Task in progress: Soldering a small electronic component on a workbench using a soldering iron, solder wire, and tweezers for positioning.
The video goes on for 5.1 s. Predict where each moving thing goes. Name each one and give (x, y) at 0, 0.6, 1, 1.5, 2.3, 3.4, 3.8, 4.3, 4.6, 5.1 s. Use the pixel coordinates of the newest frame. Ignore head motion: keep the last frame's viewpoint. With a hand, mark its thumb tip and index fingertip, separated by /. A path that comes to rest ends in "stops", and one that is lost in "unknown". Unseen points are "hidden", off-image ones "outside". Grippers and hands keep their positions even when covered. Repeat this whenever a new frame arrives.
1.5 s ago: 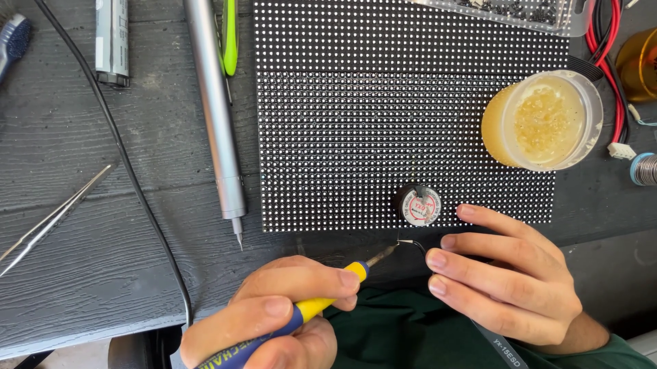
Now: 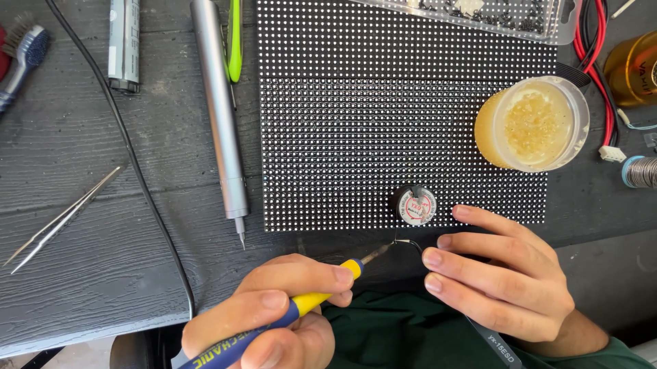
left hand: (254, 348)/(267, 303) (259, 343)/(271, 301) (261, 339)/(272, 298) (259, 341)/(271, 301) (253, 339)/(266, 299) (256, 343)/(268, 300) (255, 346)/(268, 300) (258, 341)/(270, 301) (256, 344)/(268, 300) (260, 332)/(268, 301)

